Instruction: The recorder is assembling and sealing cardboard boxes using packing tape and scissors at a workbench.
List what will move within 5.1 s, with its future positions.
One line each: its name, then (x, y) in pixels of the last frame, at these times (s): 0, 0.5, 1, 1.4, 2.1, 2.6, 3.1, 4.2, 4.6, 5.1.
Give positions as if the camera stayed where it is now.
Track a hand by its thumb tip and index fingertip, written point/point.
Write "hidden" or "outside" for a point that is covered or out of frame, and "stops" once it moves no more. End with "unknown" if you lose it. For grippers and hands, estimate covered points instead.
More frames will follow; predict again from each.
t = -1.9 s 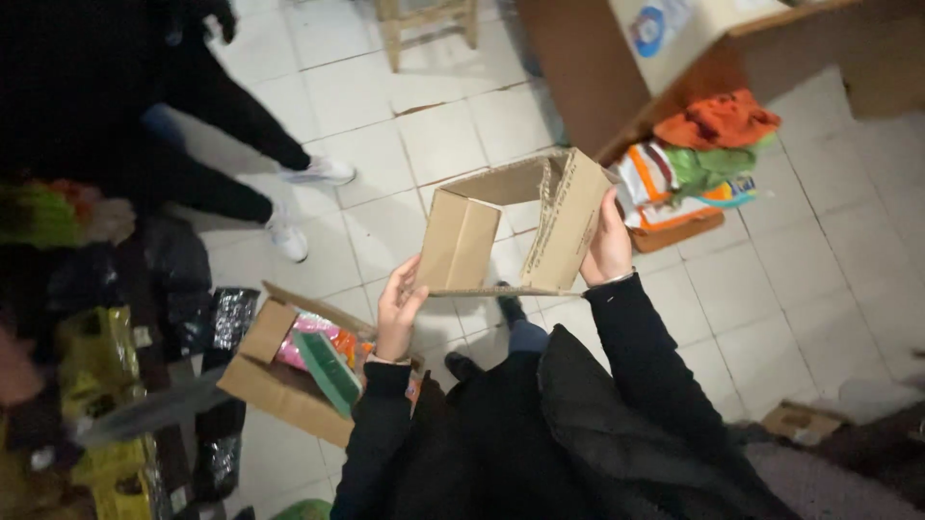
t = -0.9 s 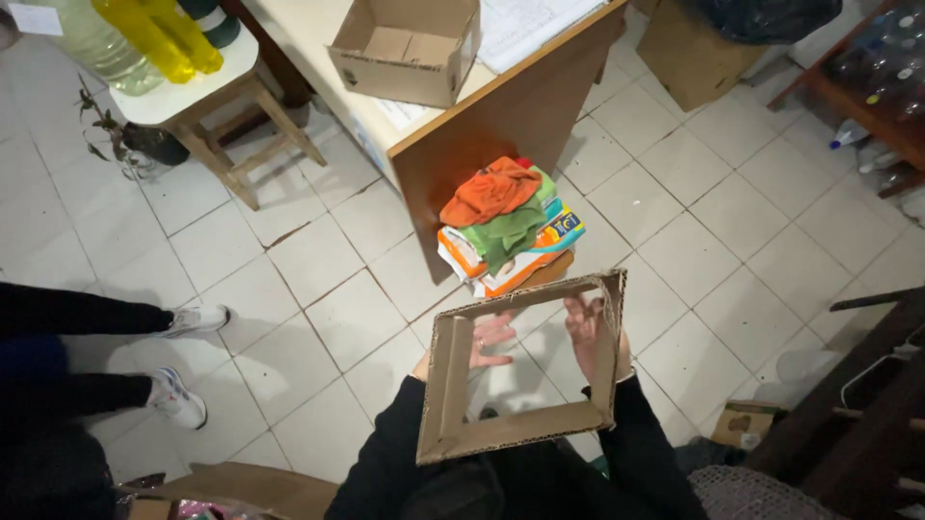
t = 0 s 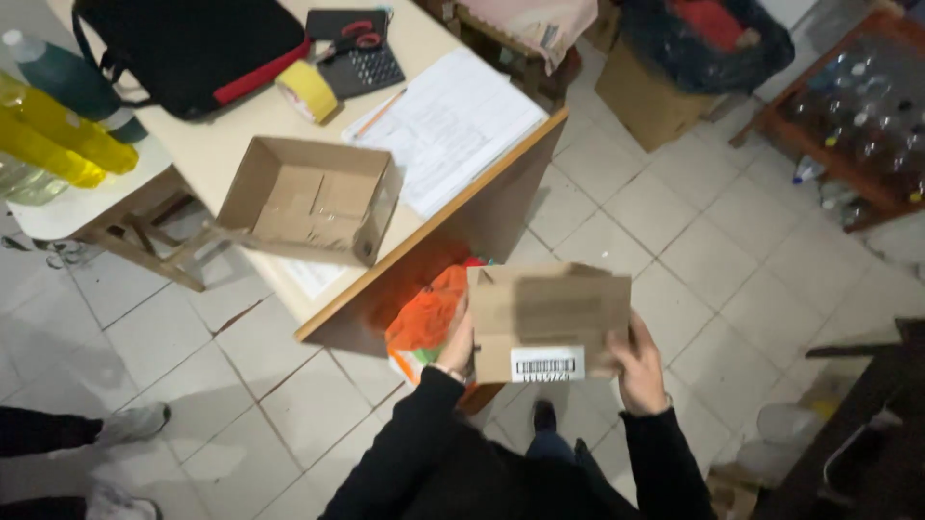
small cardboard box with flaps and barcode label: (549, 324) (535, 266) (518, 309) (484, 399) (461, 519) (541, 400) (573, 370) (533, 421) (534, 404) outside
left hand: (471, 295)/(481, 284) (446, 280)/(471, 268) (430, 362)/(429, 332) outside/(398, 487) outside outside/(513, 464) (630, 450)/(531, 396) (571, 480)/(489, 419) (575, 503)/(480, 496) outside
right hand: (610, 336)/(617, 304) (646, 278)/(646, 273) (577, 274)/(574, 268) (520, 329)/(511, 331) (506, 453)/(494, 435) (560, 349)/(551, 351) (571, 307)/(562, 320) (545, 369)/(533, 382) (522, 338)/(504, 339) (528, 428)/(455, 430)

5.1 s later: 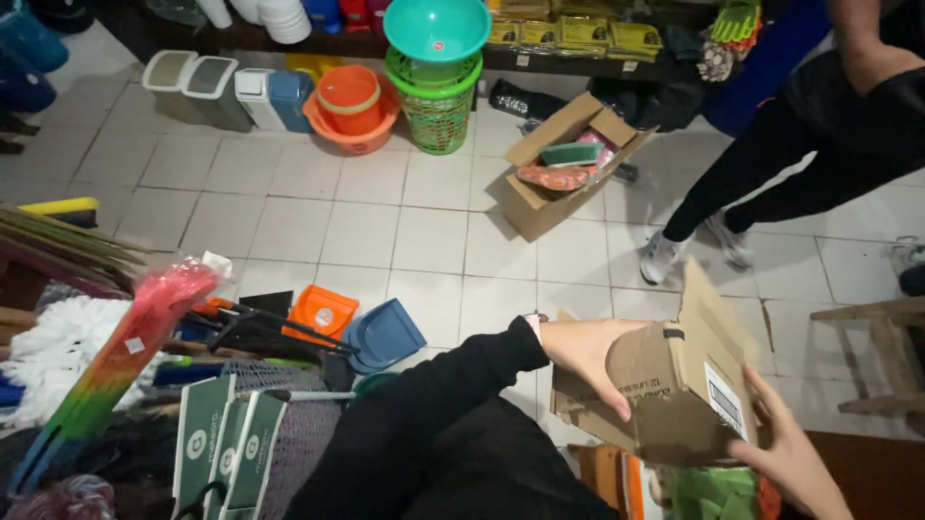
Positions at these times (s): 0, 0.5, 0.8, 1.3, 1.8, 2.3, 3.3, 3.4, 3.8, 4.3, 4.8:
small cardboard box with flaps and barcode label: (665, 378) (628, 390) (661, 370) (688, 332) (687, 292) (724, 347) outside outside outside outside outside
left hand: (619, 414)/(669, 355) (588, 392)/(642, 356) (662, 314)/(669, 288) (653, 302)/(672, 284) (646, 266)/(661, 277) (677, 317)/(690, 318) outside outside outside outside outside
right hand: (737, 435)/(758, 371) (669, 445)/(687, 325) (696, 402)/(720, 345) (744, 377)/(739, 350) (741, 394)/(724, 367) (750, 441)/(773, 415) outside outside outside outside outside

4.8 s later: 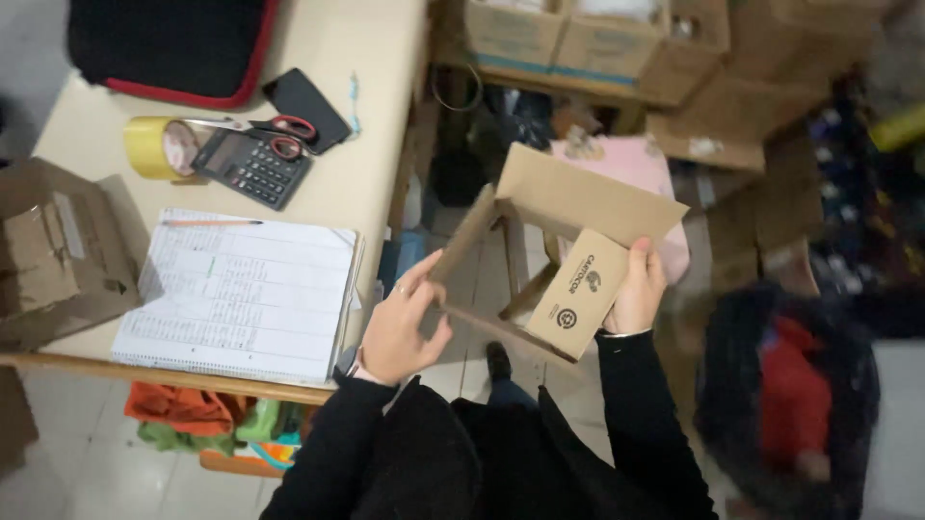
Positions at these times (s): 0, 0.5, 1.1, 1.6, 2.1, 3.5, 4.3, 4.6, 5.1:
small cardboard box with flaps and barcode label: (552, 253) (400, 216) (229, 265) (232, 274) (225, 272) (238, 279) (198, 298) stops
roll of yellowish packing tape: (160, 147) (160, 147) (160, 147) (160, 147) (160, 147) (233, 252) (195, 272) (190, 281) (186, 266)
left hand: (444, 313)/(438, 292) (372, 308)/(344, 306) (158, 310)/(109, 314) (159, 303)/(86, 303) (131, 298)/(94, 294) (132, 295)/(129, 300) (194, 294)/(92, 270) (165, 293)/(61, 280) (168, 291)/(50, 276)
right hand: (647, 238)/(628, 229) (457, 144)/(435, 145) (256, 177)/(237, 193) (273, 234)/(246, 228) (313, 271)/(269, 249) (226, 243)/(193, 232) (232, 299)/(176, 263) (224, 291)/(158, 281) (217, 277)/(157, 275)

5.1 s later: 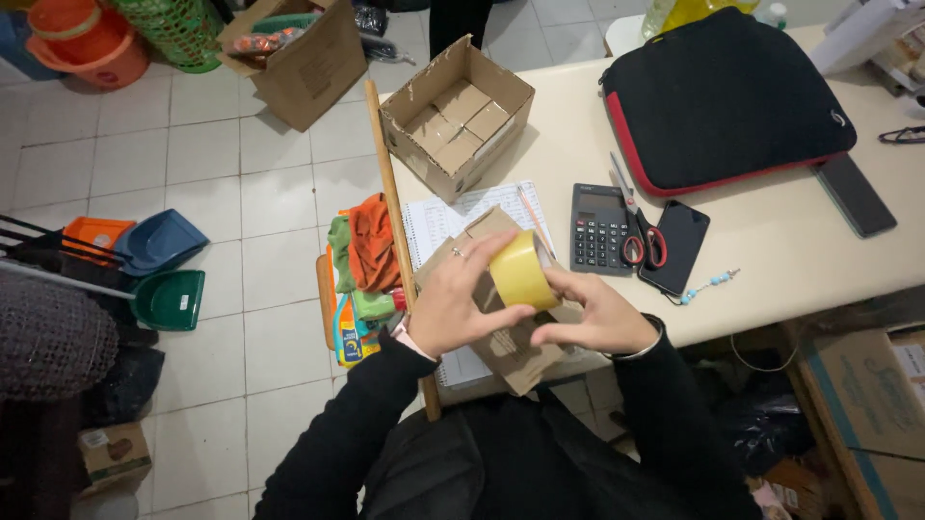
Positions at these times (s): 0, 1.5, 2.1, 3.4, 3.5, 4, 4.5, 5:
roll of yellowish packing tape: (525, 272) (504, 335) (516, 301) (519, 301) (521, 298) (528, 300) (536, 287) (530, 289)
left hand: (526, 313)/(514, 234) (507, 392)/(498, 372) (510, 332)/(511, 309) (492, 329)/(514, 302) (494, 328)/(514, 301) (504, 325)/(515, 303) (507, 315)/(510, 302) (506, 315)/(499, 304)
right hand: (540, 327)/(521, 274) (516, 399)/(497, 358) (505, 359)/(504, 308) (506, 354)/(514, 287) (508, 352)/(518, 290) (512, 351)/(518, 295) (516, 339)/(522, 289) (515, 342)/(515, 289)

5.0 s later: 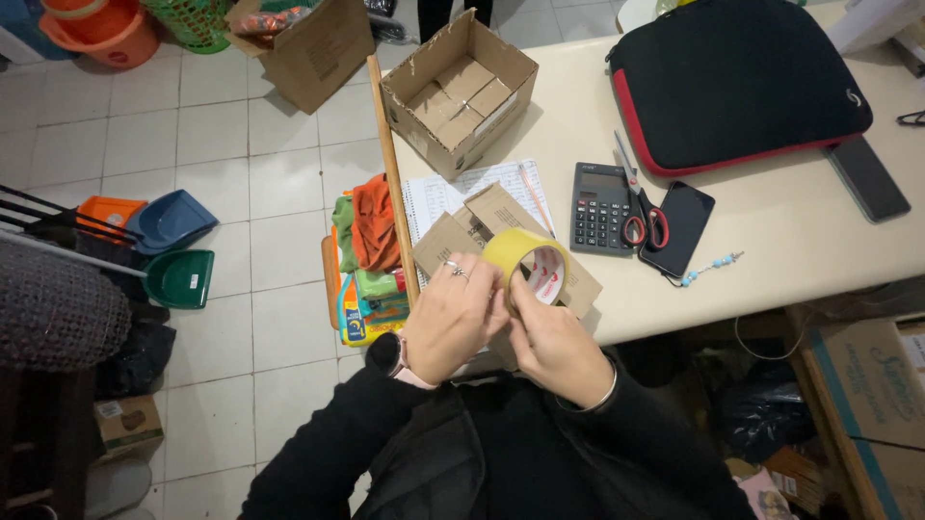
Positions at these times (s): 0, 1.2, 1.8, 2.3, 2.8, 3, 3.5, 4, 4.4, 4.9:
roll of yellowish packing tape: (526, 269) (529, 265) (531, 261) (553, 251) (551, 238) (552, 237) (553, 246) (554, 256) (566, 262) (543, 261)
left hand: (501, 295)/(494, 283) (497, 289)/(492, 284) (527, 238)/(520, 216) (546, 225)/(540, 198) (541, 223)/(539, 210) (505, 190)/(508, 178) (525, 256)/(521, 240) (527, 251)/(517, 241) (517, 238)/(505, 233) (510, 199)/(501, 195)
right hand: (511, 323)/(511, 269) (514, 317)/(517, 259) (457, 332)/(479, 272) (506, 306)/(551, 251) (538, 269)/(551, 251) (548, 273)/(561, 261) (543, 286)/(557, 268) (548, 293)/(561, 274) (562, 302)/(578, 280) (554, 302)/(566, 285)

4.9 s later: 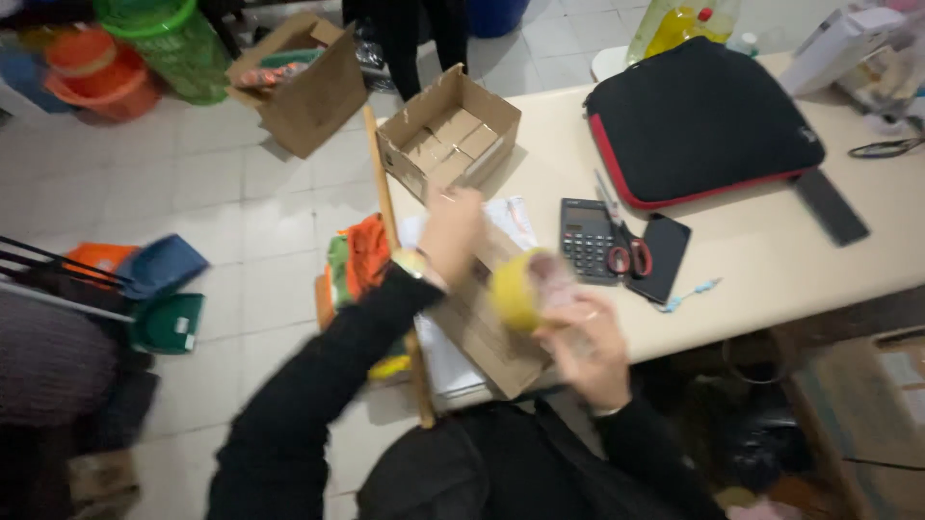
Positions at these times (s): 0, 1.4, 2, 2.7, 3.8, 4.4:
roll of yellowish packing tape: (532, 290) (581, 282) (530, 271) (604, 414) (584, 424) (584, 424)
left hand: (500, 235)/(492, 232) (517, 249)/(508, 238) (568, 226)/(564, 216) (411, 202)/(408, 203) (433, 233)/(430, 236) (437, 237)/(436, 240)
right hand: (543, 328)/(554, 312) (621, 292)/(602, 270) (519, 332)/(566, 269) (597, 416)/(606, 418) (560, 406)/(540, 364) (558, 406)/(538, 359)

